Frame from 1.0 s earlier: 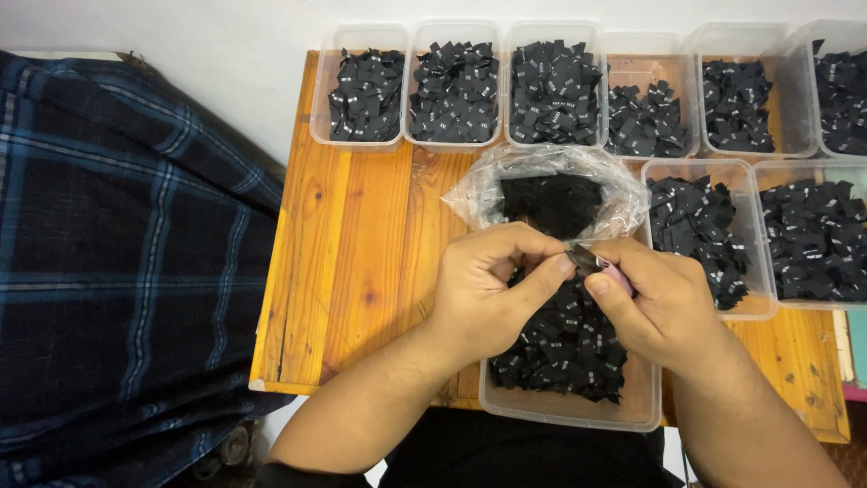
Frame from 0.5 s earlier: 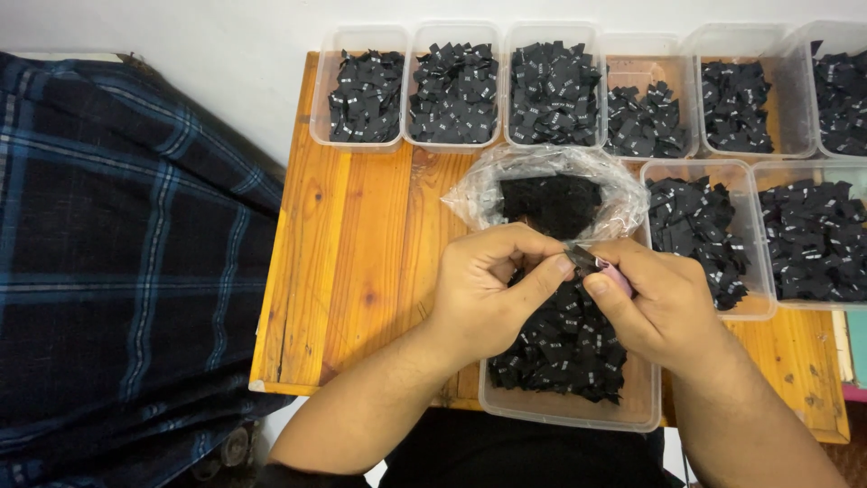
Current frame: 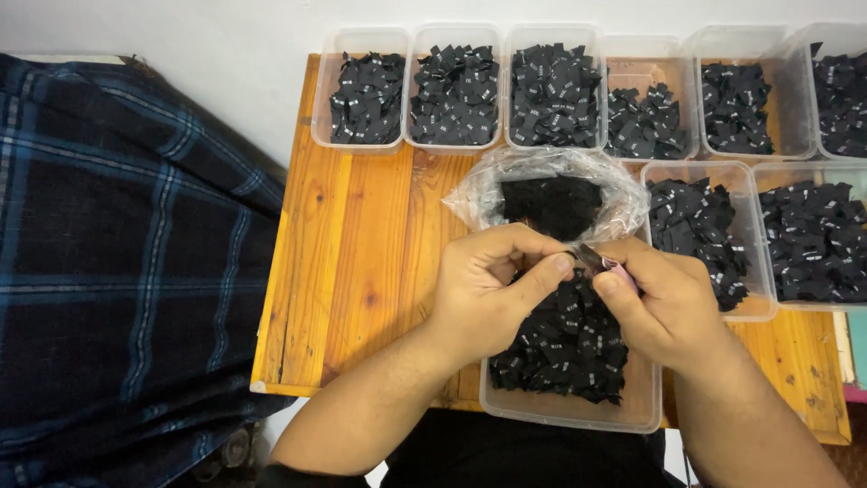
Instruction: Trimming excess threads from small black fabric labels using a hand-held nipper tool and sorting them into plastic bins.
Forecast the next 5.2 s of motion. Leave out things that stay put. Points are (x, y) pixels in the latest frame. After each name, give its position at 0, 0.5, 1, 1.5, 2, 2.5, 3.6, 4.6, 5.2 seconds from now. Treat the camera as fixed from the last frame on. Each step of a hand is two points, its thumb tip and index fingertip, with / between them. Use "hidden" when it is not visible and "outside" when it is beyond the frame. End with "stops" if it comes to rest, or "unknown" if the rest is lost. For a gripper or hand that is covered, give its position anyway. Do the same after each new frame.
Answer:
small black fabric label: (572, 258) (567, 256) (565, 256) (566, 256) (567, 256) (569, 255) (568, 258) (559, 239) (566, 250)
left hand: (566, 261)/(569, 261) (562, 259)/(563, 259) (561, 258)/(562, 260) (561, 257)/(562, 259) (563, 260)/(564, 262) (566, 261)/(566, 261) (566, 263)/(569, 261) (557, 249)/(558, 247) (566, 259)/(565, 255)

